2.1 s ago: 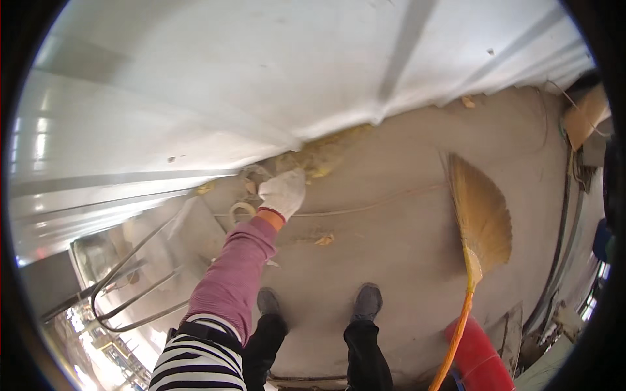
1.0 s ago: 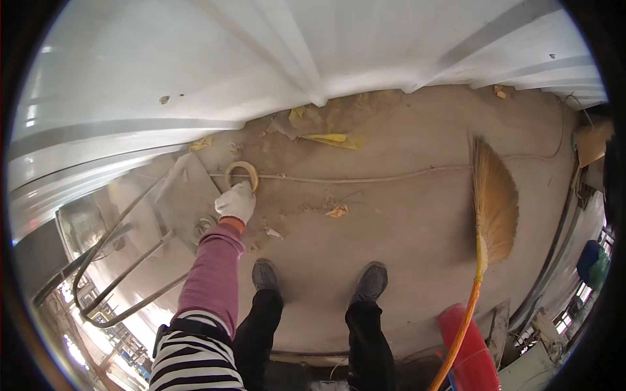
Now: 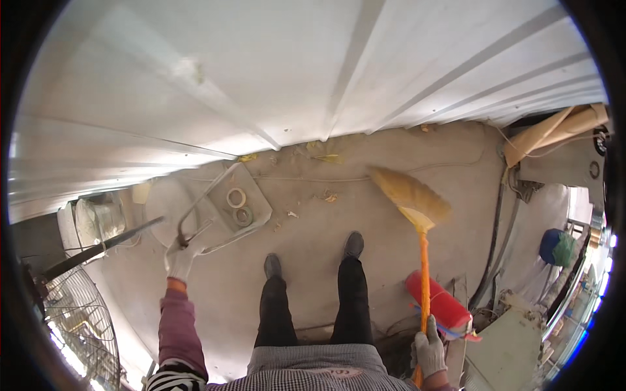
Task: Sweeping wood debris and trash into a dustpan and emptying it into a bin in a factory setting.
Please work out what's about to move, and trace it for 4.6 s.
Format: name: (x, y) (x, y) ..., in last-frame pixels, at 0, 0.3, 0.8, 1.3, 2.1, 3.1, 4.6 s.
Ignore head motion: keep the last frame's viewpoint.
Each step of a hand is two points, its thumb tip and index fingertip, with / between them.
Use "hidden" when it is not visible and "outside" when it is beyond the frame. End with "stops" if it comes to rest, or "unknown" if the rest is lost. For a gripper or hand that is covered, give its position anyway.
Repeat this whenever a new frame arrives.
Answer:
straw broom with orange handle: (420, 220) (334, 198) (358, 242) (279, 280) (240, 296) (323, 318) (154, 330)
long-handled metal dustpan: (233, 205) (224, 222) (224, 261) (221, 261) (203, 272) (215, 305) (137, 336)
cream tape roll: (236, 197) (221, 218) (218, 260) (217, 260) hidden hidden (132, 341)
dusty grey tape roll: (243, 215) (232, 234) (228, 274) (225, 273) hidden hidden hidden
left hand: (196, 241)/(193, 238) (203, 261)/(203, 263) (217, 286)/(216, 283) (225, 293)/(220, 288) (208, 298)/(203, 298) (185, 316)/(185, 311) (130, 359)/(132, 362)
right hand: (420, 337)/(435, 317) (354, 315)/(367, 290) (371, 347)/(384, 329) (297, 351)/(308, 339) (289, 376)/(299, 357) (314, 354)/(319, 351) (184, 364)/(186, 361)

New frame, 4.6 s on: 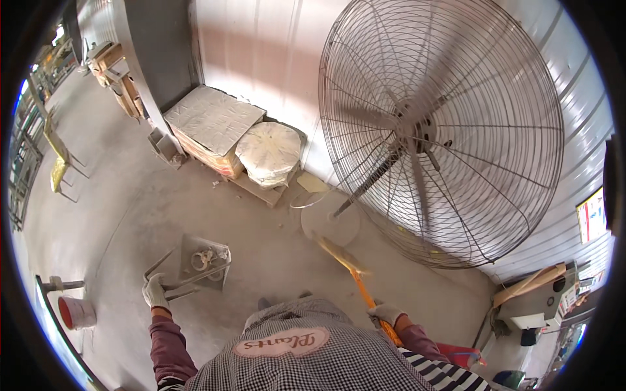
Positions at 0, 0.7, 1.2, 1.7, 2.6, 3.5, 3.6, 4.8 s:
straw broom with orange handle: (352, 268) (303, 203) (293, 204) (301, 221) (274, 259) (272, 260) (266, 258) (158, 172)
long-handled metal dustpan: (204, 262) (148, 243) (127, 218) (157, 213) (164, 205) (145, 217) (141, 217) (102, 225)
cream tape roll: (200, 261) (148, 243) (126, 217) (156, 211) (163, 202) (143, 215) (140, 215) (101, 224)
pale yellow paper sheet: (312, 183) (312, 183) (300, 185) (289, 199) (292, 210) (258, 254) stops
left hand: (158, 273)/(157, 278) (106, 241)/(109, 247) (82, 222)/(85, 229) (101, 193)/(101, 201) (122, 183)/(117, 183) (100, 202)/(98, 206) (99, 203)/(97, 206) (69, 222)/(70, 229)
right hand: (367, 310)/(368, 308) (279, 235)/(282, 236) (273, 238)/(281, 244) (283, 251)/(283, 261) (241, 296)/(248, 296) (238, 306)/(258, 301) (235, 305)/(255, 300) (167, 209)/(173, 211)

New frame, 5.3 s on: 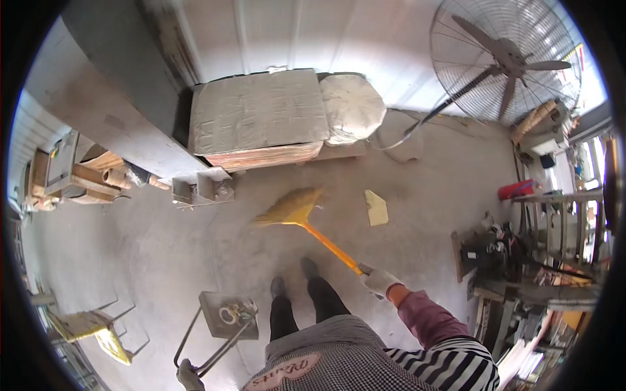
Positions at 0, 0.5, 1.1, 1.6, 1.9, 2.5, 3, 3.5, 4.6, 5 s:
straw broom with orange handle: (300, 218) (328, 227) (391, 197) (412, 256) (417, 255) (388, 272) (422, 320) (432, 302) (470, 334) (470, 353)
long-handled metal dustpan: (230, 315) (200, 281) (271, 272) (324, 247) (323, 246) (276, 228) (347, 242) (406, 231) (441, 269) (456, 282)
cream tape roll: (228, 315) (196, 278) (251, 262) (309, 241) (293, 234) (268, 224) hidden hidden (441, 267) (457, 280)
dusty grey tape roll: hidden hidden hidden hidden hidden hidden hidden hidden (435, 273) (451, 287)
pale yellow paper sheet: (377, 208) (377, 208) (377, 208) (402, 258) (417, 292) (417, 292) (373, 354) (341, 361) stops
left hand: (184, 358)/(189, 364) (151, 322)/(153, 329) (183, 291)/(185, 298) (226, 243)/(228, 254) (248, 223)/(249, 227) (206, 193)/(206, 199) (306, 193)/(299, 196) (402, 199)/(391, 199) (456, 243)/(449, 238) (472, 264)/(476, 248)
right hand: (358, 273)/(356, 266) (367, 274)/(367, 266) (406, 240)/(405, 238) (409, 310)/(408, 305) (398, 325)/(400, 317) (379, 327)/(378, 324) (382, 369)/(382, 364) (405, 336)/(406, 334) (450, 346)/(446, 346) (451, 367)/(446, 366)

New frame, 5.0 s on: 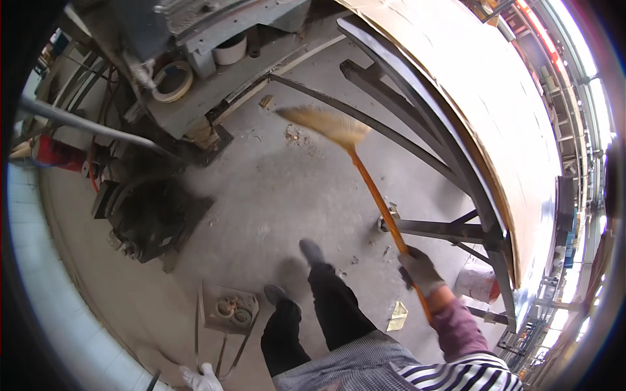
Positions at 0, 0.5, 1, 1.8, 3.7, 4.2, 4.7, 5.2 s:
straw broom with orange handle: (347, 143) (335, 77) (303, 69) (295, 91) (315, 82) (309, 62) (351, 95) (337, 55)
long-handled metal dustpan: (229, 309) (221, 291) (212, 270) (212, 270) (212, 270) (212, 270) hidden hidden
left hand: (206, 364)/(185, 367) (261, 194)/(265, 187) (291, 168)/(291, 151) (315, 163)/(314, 160) (185, 268)/(186, 268) unknown
right hand: (400, 254)/(396, 253) (336, 159)/(339, 162) (298, 93)/(300, 96) (359, 187)/(361, 187) (357, 165)/(361, 157) (310, 77)/(312, 69) (372, 180)/(377, 172) (358, 88)/(358, 82)

